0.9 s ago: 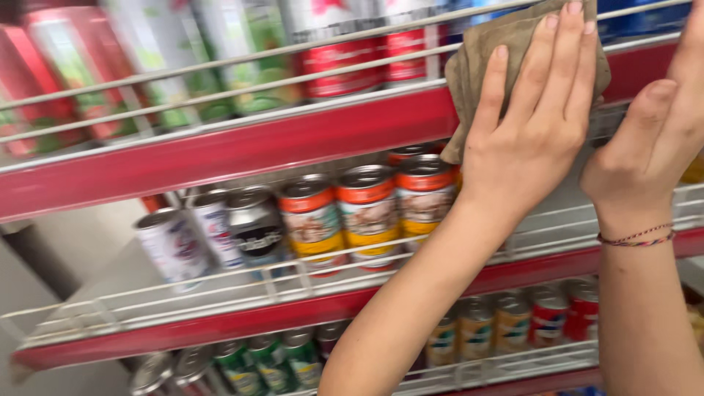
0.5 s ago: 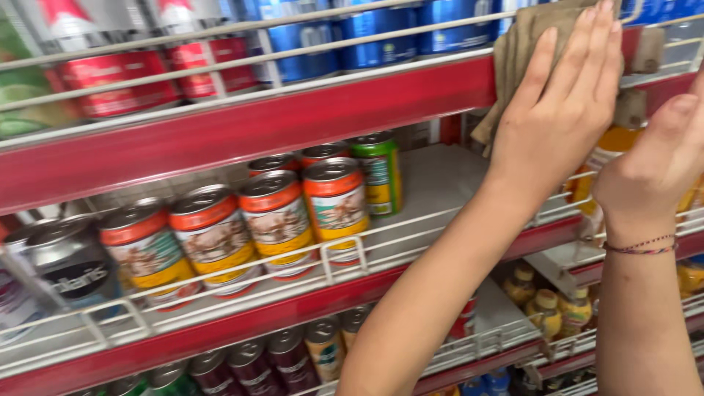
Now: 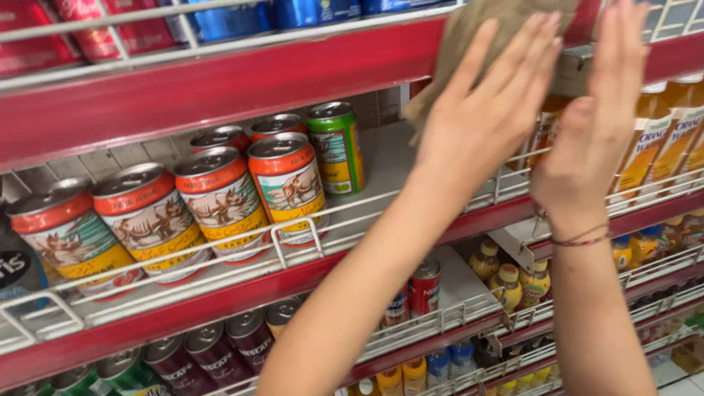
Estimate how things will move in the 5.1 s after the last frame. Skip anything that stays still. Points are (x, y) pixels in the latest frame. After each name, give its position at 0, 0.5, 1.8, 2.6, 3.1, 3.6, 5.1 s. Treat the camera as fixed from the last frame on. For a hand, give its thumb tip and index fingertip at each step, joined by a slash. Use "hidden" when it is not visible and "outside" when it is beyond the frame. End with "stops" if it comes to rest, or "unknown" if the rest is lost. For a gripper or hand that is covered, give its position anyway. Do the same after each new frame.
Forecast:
olive-brown cleaning cloth: (489, 57) (275, 110) outside outside outside outside (553, 10)
left hand: (523, 92)/(543, 31) (322, 136)/(318, 64) outside outside outside outside (594, 34)/outside
right hand: (589, 98)/(607, 13) (368, 148)/(377, 72) outside outside outside/(3, 189) outside outside

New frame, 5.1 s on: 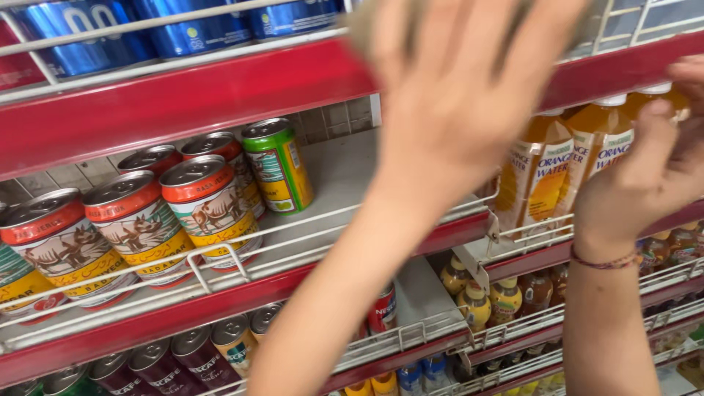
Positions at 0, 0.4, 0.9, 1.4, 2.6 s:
olive-brown cleaning cloth: (460, 31) (379, 74) (330, 110) (452, 368) hidden
left hand: (508, 56)/outside (426, 87)/(442, 22) (379, 120)/(396, 57) (449, 382)/(448, 311) outside
right hand: (653, 113)/(651, 95) (589, 120)/(597, 109) (538, 149)/(544, 133) (499, 347)/(476, 290) unknown

